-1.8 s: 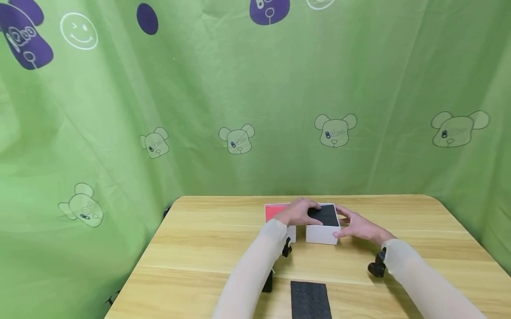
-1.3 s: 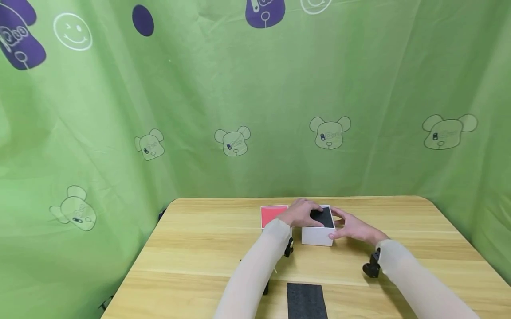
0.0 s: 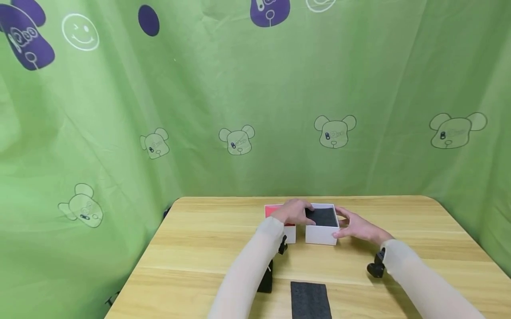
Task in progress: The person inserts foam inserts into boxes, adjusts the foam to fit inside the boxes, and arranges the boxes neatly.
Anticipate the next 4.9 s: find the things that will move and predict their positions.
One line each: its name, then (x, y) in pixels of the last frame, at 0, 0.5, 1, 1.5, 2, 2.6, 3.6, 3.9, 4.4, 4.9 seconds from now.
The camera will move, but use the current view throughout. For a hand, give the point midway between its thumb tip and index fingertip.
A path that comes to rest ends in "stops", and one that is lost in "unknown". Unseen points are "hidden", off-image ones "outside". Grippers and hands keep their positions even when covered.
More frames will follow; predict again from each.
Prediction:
black square foam insert: (267, 280) (267, 280) (267, 280) (267, 280) (257, 274) (259, 274) (259, 263) (273, 248) (299, 221) (317, 212)
left hand: (327, 216) (316, 210) (284, 233) (270, 266) (272, 273) (273, 270) (274, 261) (287, 245) (312, 218) (326, 209)

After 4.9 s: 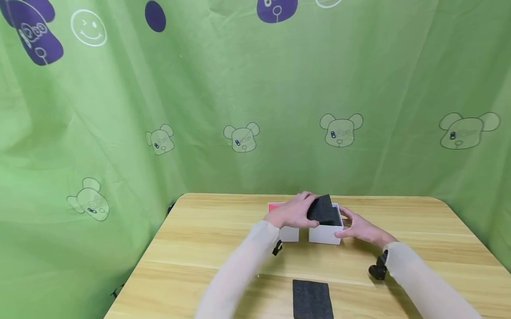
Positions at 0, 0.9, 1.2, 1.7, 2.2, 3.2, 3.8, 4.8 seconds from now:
left hand: (330, 209) (338, 213) (340, 213) (342, 214) (345, 214) (347, 214) (348, 216) (339, 216)

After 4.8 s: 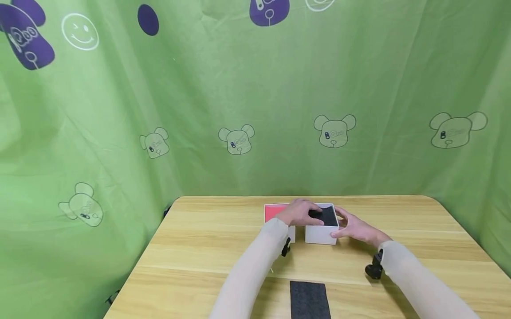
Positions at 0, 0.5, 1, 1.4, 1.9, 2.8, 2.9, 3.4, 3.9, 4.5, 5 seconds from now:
black square foam insert: (310, 300) (310, 300) (310, 300) (310, 300) (310, 300) (310, 300) (310, 300) (310, 300) (310, 298) (307, 295) (317, 270)
left hand: (335, 216) (326, 216) (326, 216) (322, 213) (314, 233) (315, 288) (316, 290) (319, 294) (319, 292) (318, 290) (325, 265)

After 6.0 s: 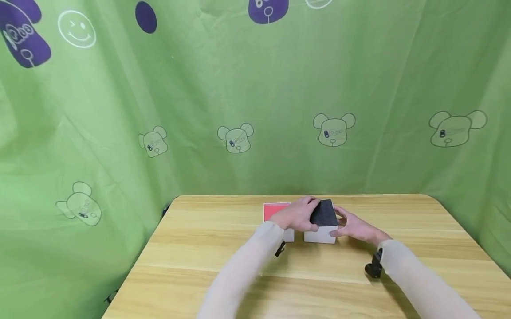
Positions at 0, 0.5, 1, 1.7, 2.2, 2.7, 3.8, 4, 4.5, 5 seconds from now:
left hand: (331, 212) (332, 211) (335, 211) (335, 211) (339, 212) (342, 215) (344, 219) (343, 219) (329, 216) (324, 216)

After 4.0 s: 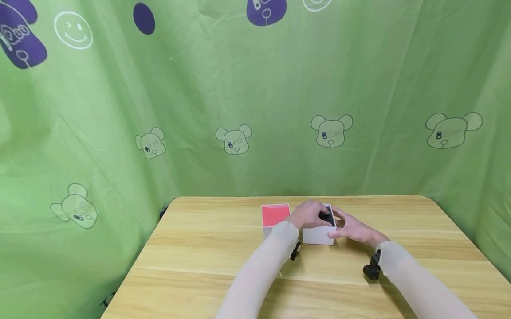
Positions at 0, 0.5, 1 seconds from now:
left hand: (341, 220) (328, 217) (323, 218)

